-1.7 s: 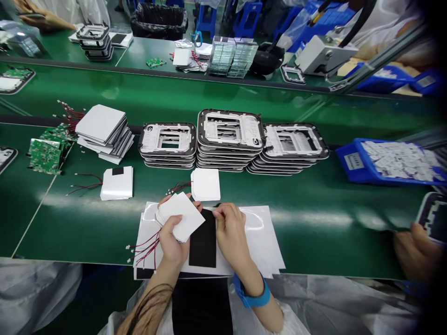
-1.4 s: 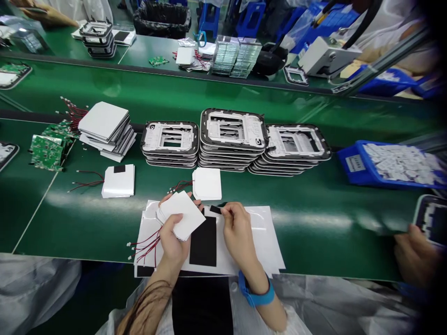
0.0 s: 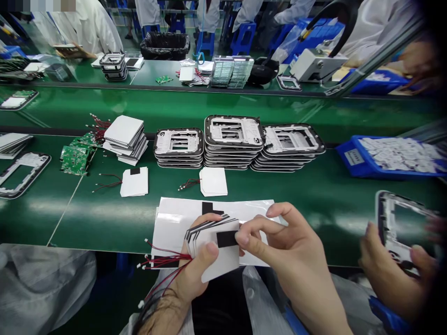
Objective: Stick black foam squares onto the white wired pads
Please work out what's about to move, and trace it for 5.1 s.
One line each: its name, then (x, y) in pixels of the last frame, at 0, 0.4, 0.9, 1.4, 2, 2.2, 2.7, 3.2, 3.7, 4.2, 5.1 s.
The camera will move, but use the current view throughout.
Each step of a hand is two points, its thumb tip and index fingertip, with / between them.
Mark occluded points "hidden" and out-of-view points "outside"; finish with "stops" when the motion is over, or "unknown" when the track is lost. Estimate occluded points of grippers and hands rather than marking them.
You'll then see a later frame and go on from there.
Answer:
stack of white wired pads: (213, 247) (214, 246) (214, 245) (213, 244) (213, 243) (209, 238) (208, 236) (195, 227) (197, 225) (189, 223) (192, 216)
white wired pad: (218, 251) (219, 253) (219, 252) (218, 251) (218, 250) (214, 244) (211, 237) (152, 189) (133, 182) stops
white wired pad: hidden hidden hidden hidden hidden hidden hidden (197, 228) (198, 226) (191, 223) (194, 216)
black foam square: (228, 238) (224, 237) (224, 236) (223, 234) (222, 232) (215, 225) (214, 216) (155, 174) (144, 172) (135, 172) (135, 172)
left hand: (216, 241)/(217, 219) (219, 240)/(221, 221) (218, 238)/(220, 220) (218, 239)/(217, 220) (218, 238)/(219, 223) (214, 230)/(212, 216) (210, 233)/(210, 208) (195, 222)/(201, 201) (194, 219)/(199, 200) (182, 213)/(183, 197) (190, 207)/(183, 192)
right hand: (239, 230)/(268, 221) (236, 227)/(267, 224) (237, 227)/(267, 227) (235, 227)/(262, 227) (231, 227)/(257, 231) (229, 219)/(242, 226) (213, 211)/(207, 218) (150, 169)/(155, 180) (129, 172)/(132, 166) (205, 189)/(203, 197) (229, 212)/(227, 220)

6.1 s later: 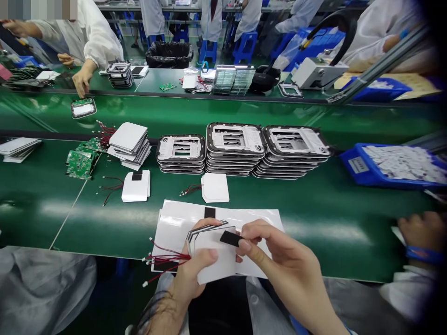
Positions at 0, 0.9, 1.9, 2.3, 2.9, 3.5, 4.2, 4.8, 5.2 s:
stack of white wired pads: (212, 251) (210, 256) (209, 255) (207, 254) (206, 250) (198, 247) (186, 234) (187, 231) (184, 228)
white wired pad: (216, 256) (213, 262) (212, 261) (210, 261) (210, 256) (205, 246) (136, 187) stops
black foam square: (231, 239) (220, 244) (220, 243) (217, 242) (215, 237) (216, 225) hidden hidden (138, 173)
left hand: (219, 251)/(215, 222) (214, 251)/(215, 229) (216, 247)/(214, 230) (214, 246)/(213, 230) (211, 240)/(209, 227) (206, 244)/(209, 220) (186, 229)/(195, 208) (187, 227)/(193, 207) (180, 221)/(181, 201)
right hand: (241, 241)/(241, 243) (230, 237)/(251, 211) (228, 235)/(247, 214) (227, 234)/(245, 215) (225, 230)/(237, 215) (213, 224)/(205, 222) (131, 178)/(136, 172) (131, 200)/(133, 179) (218, 204)/(216, 207)

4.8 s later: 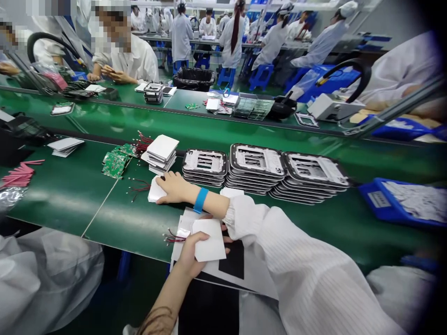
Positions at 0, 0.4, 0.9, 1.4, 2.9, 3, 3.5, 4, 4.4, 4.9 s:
stack of white wired pads: (208, 239) (206, 235) (215, 229) (214, 229) (245, 272) (245, 270) (243, 270) stops
white wired pad: (209, 239) (207, 235) (216, 229) (216, 230) (248, 276) (248, 275) (246, 273) stops
black foam square: hidden hidden (236, 244) (238, 245) (257, 266) (256, 266) (253, 264) (251, 264) (251, 262) (250, 260)
left hand: (210, 235)/(214, 217) (204, 228)/(203, 210) (213, 229)/(209, 209) (215, 228)/(209, 209) (254, 277)/(257, 248) (256, 275)/(258, 249) (254, 274)/(257, 249) (254, 273)/(256, 246) (255, 270)/(257, 244) (251, 264)/(253, 246)
right hand: (156, 202)/(159, 183) (242, 217)/(240, 219) (247, 243)/(238, 242) (249, 241)/(247, 250) (268, 259)/(296, 235) (267, 260)/(293, 236) (264, 257)/(289, 238) (262, 257)/(286, 241) (260, 254)/(284, 238) (258, 254)/(287, 243)

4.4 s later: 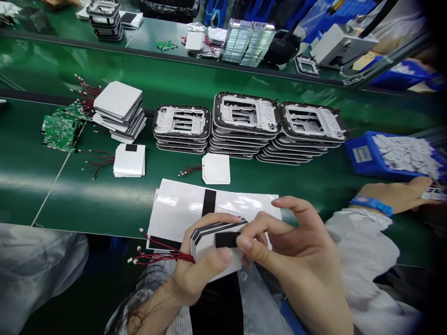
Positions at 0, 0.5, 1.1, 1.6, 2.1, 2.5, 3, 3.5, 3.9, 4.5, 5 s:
stack of white wired pads: (216, 249) (217, 247) (216, 244) (213, 238) (201, 222) (182, 217) (164, 222) (173, 217) (179, 216) (179, 222) (180, 222)
white wired pad: (219, 254) (220, 252) (219, 248) (216, 240) (203, 223) (191, 212) (180, 208) (182, 205) (186, 201) (191, 203) (189, 202)
black foam square: (228, 240) (227, 237) (224, 232) (217, 220) (203, 205) (192, 192) (176, 188) (180, 191) (183, 190) stops
left hand: (231, 253)/(236, 219) (228, 244)/(233, 220) (225, 239)/(228, 219) (219, 225)/(223, 209) (207, 221)/(207, 186) (182, 207)/(185, 181) (160, 207)/(164, 176) (170, 203)/(177, 179) (175, 195)/(176, 176) (177, 200)/(177, 173) (185, 203)/(181, 178)
right hand: (240, 230)/(270, 208) (238, 230)/(273, 213) (235, 226)/(273, 216) (224, 213)/(241, 205) (204, 200)/(200, 200) (190, 189)/(193, 187) (185, 221)/(169, 193) (185, 228)/(173, 187) (186, 222)/(182, 185) (194, 215)/(184, 179) (199, 215)/(181, 183)

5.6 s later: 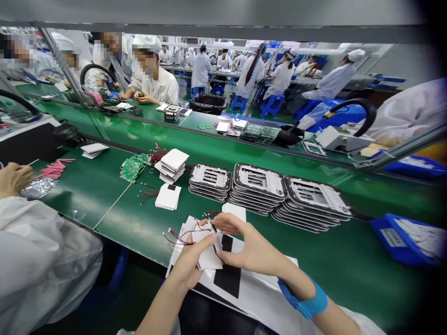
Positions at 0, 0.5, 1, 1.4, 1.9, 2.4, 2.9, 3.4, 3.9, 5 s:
stack of white wired pads: (207, 249) (205, 247) (204, 248) (204, 247) (204, 247) (201, 246) (198, 249) (194, 254) (202, 241) (204, 245)
white wired pad: (217, 238) (213, 238) (214, 240) (213, 239) (214, 239) (209, 238) (211, 245) (215, 246) (217, 200) (166, 196)
left hand: (216, 233)/(209, 217) (216, 234)/(204, 216) (215, 238)/(205, 218) (214, 237)/(207, 220) (215, 239)/(207, 221) (207, 239)/(200, 214) (201, 251)/(206, 220) (199, 244)/(201, 222) (200, 243)/(207, 220) (203, 246)/(207, 224)
right hand: (223, 253)/(212, 219) (221, 256)/(211, 226) (219, 258)/(208, 230) (220, 260)/(206, 230) (222, 260)/(210, 232) (221, 254)/(211, 223) (210, 270)/(206, 221) (209, 275)/(209, 224) (209, 216)/(214, 195) (164, 211)/(165, 189)

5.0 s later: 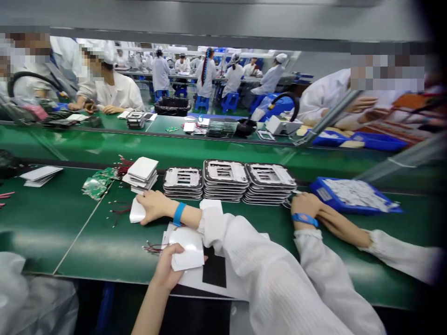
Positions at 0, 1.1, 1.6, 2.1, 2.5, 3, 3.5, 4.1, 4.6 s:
stack of white wired pads: (186, 248) (209, 240) (210, 239) (210, 239) (210, 238) (209, 239) (209, 239) (209, 239) (214, 240)
black foam square: hidden hidden (227, 256) (228, 256) (228, 256) (228, 258) (228, 256) (228, 257) (245, 248)
left hand: (185, 250)/(187, 226) (209, 233)/(203, 217) (210, 233)/(206, 220) (210, 232)/(206, 220) (210, 231)/(205, 218) (208, 231)/(205, 217) (208, 233)/(205, 217) (209, 232)/(205, 217) (213, 241)/(210, 221)
right hand: (141, 225)/(138, 202) (244, 262)/(240, 256) (235, 254)/(231, 255) (239, 255)/(236, 261) (239, 256)/(236, 262) (239, 256)/(237, 262) (236, 255)/(235, 252) (237, 256)/(233, 258) (249, 253)/(249, 252)

